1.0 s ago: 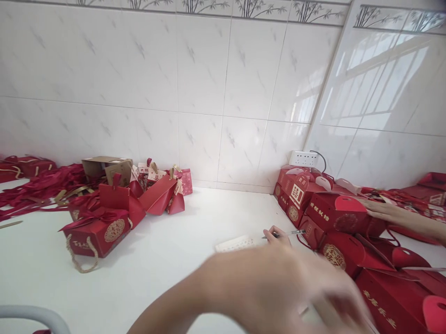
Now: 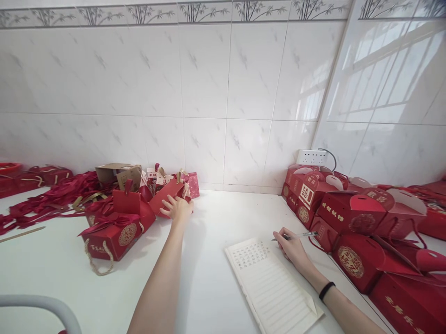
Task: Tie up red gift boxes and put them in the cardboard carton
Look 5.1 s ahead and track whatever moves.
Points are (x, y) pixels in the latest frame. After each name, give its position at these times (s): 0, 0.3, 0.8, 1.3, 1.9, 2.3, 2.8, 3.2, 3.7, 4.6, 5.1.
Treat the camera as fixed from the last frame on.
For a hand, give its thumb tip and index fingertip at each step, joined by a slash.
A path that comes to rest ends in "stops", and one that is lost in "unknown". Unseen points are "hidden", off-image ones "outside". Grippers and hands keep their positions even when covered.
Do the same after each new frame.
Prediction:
red gift box with window and gold ribbon: (166, 197) (168, 195) (212, 163) (292, 235) (288, 245) stops
clear pen with black grip: (294, 237) (295, 237) (294, 235) (304, 243) (322, 257) (310, 259) (313, 255) (317, 253) stops
left hand: (189, 201)/(176, 198) (186, 195)/(172, 192) (207, 164)/(204, 160) (269, 201)/(268, 214) (285, 215)/(277, 214) (280, 215)/(286, 217) (280, 221)/(294, 214) stops
right hand: (273, 231)/(281, 240) (273, 232)/(281, 240) (274, 227)/(278, 237) (313, 219)/(298, 223) (298, 222)/(301, 235) (295, 225)/(294, 221) (293, 223)/(300, 226) stops

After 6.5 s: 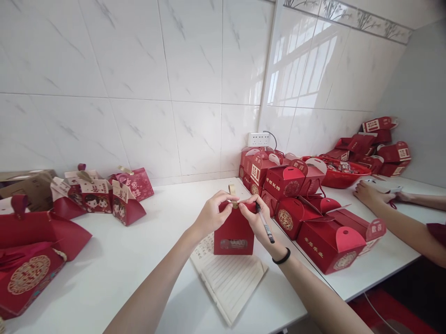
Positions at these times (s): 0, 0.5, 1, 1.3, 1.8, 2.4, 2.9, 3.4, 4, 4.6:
red gift box with window and gold ribbon: (233, 230) (234, 230) (234, 230) (234, 230) (234, 230) (233, 230) (233, 230) (233, 230) (235, 229) (218, 333)
clear pen with black grip: (265, 223) (265, 223) (265, 223) (265, 222) (264, 222) (264, 222) (264, 222) (264, 222) (264, 221) (273, 304)
left hand: (232, 205)/(240, 202) (231, 205)/(241, 201) (231, 206)/(240, 201) (230, 206)/(241, 200) (230, 205)/(241, 200) (230, 206)/(240, 199) (232, 205)/(240, 200) (231, 205)/(240, 201) (232, 205)/(239, 200) (209, 273)/(222, 258)
right hand: (241, 203)/(246, 207) (240, 203)/(247, 208) (240, 203)/(246, 207) (240, 203)/(247, 209) (240, 203)/(248, 209) (240, 203)/(247, 208) (241, 204)/(247, 208) (240, 204)/(248, 209) (240, 203)/(246, 206) (226, 263)/(240, 259)

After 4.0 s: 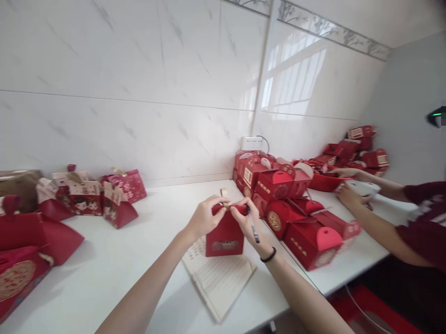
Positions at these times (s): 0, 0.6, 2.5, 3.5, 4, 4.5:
red gift box with window and gold ribbon: (225, 232) (205, 332) hidden hidden hidden hidden
clear pen with black grip: (252, 224) (255, 302) outside outside outside outside
left hand: (223, 209)/(229, 205) (197, 275)/(210, 261) unknown
right hand: (231, 207)/(236, 210) (213, 266)/(227, 261) outside/(163, 307) outside outside outside

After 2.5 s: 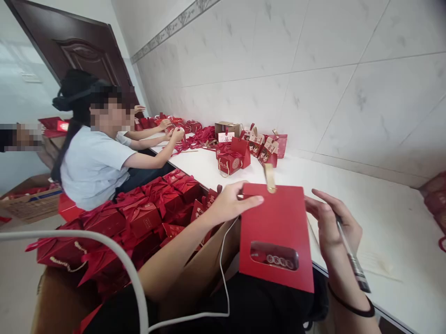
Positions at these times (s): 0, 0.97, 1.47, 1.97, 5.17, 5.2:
red gift box with window and gold ribbon: (275, 235) (173, 226) hidden hidden (142, 261) (141, 261)
clear pen with black grip: (351, 252) (297, 246) stops
left hand: (264, 199)/(260, 196) (149, 206)/(157, 208) unknown
right hand: (319, 203)/(309, 195) (284, 233)/(288, 227) stops

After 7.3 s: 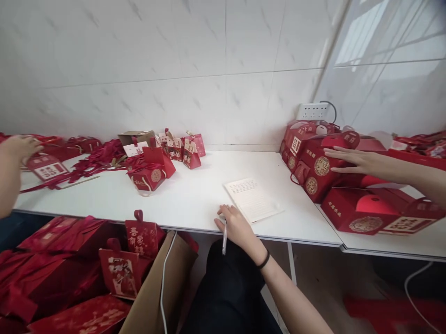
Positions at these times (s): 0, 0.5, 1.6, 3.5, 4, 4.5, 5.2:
clear pen with black grip: (224, 236) (278, 179) stops
right hand: (218, 220)/(216, 216) (269, 170)/(265, 176) (261, 182)/(269, 186) (264, 175)/(271, 181) unknown

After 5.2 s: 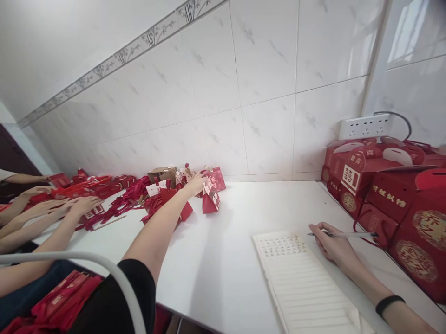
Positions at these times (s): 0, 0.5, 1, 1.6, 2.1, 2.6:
small red gift box with cartoon couple: (210, 198) (215, 266) (211, 278) stops
clear pen with black grip: (341, 235) (341, 240) (239, 281) (225, 278) stops
left hand: (206, 185)/(207, 185) (197, 238)/(211, 233) (207, 239)/(212, 236) (207, 235)/(214, 235) (202, 249)/(216, 231) (201, 250)/(215, 233)
right hand: (307, 224)/(318, 234) (307, 224)/(309, 232) (208, 258)/(215, 245) (214, 254)/(222, 251) (215, 252)/(223, 253) (215, 251)/(223, 255)

